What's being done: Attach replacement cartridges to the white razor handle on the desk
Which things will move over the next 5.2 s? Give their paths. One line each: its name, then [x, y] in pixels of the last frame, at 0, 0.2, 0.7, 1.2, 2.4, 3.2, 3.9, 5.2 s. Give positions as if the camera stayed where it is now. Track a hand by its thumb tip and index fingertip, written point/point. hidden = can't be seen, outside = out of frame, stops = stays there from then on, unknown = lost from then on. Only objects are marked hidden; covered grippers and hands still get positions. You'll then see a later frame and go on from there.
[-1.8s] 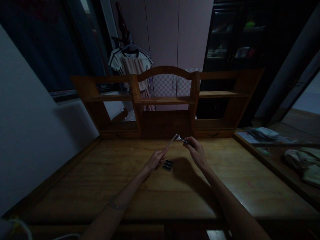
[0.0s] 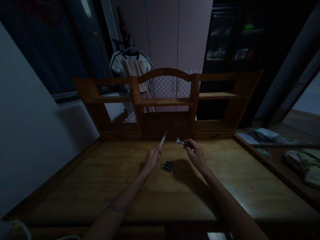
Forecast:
white cleaning brush: [162, 143] [155, 144] [151, 159] [148, 160] stops
black and white razor handle: [184, 143] [185, 145] [184, 147] [183, 147] [185, 146] [186, 144] [181, 146] [178, 153]
dark razor cartridge: [167, 169] [167, 169] [167, 169] [167, 169] [171, 164] [168, 146] [168, 149] [170, 152]
left hand: [159, 146]/[160, 153] [155, 146]/[158, 150] [156, 157]/[153, 165] [169, 174]/[173, 156] [172, 168]/[171, 164] [169, 148]/[169, 148] [168, 150]/[170, 146] [170, 152]/[172, 149]
right hand: [187, 146]/[184, 144] [187, 147]/[183, 145] [184, 149]/[181, 147] [184, 150]/[181, 149] [184, 148]/[183, 148] [185, 145]/[184, 146] [182, 143]/[180, 148] [176, 152]/[177, 158]

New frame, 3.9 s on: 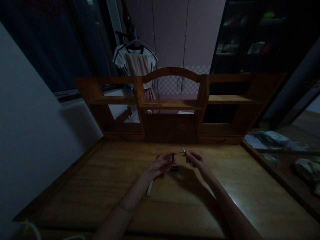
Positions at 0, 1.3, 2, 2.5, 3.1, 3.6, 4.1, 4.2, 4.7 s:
black and white razor handle: [187, 156] [184, 163] [183, 164] [184, 162] [184, 161] [184, 162] [184, 163] stops
dark razor cartridge: [173, 158] [175, 161] [175, 162] [175, 161] [176, 159] [176, 160] [177, 162] stops
left hand: [173, 160]/[175, 154] [175, 161]/[177, 157] [176, 162]/[177, 158] [177, 161]/[177, 157] [175, 160]/[176, 156] [176, 159]/[177, 156] [178, 163]/[177, 159] stops
right hand: [189, 154]/[185, 158] [181, 163]/[182, 169] [181, 164]/[179, 167] [180, 163]/[179, 167] [181, 159]/[181, 165] [182, 158]/[184, 166] stops

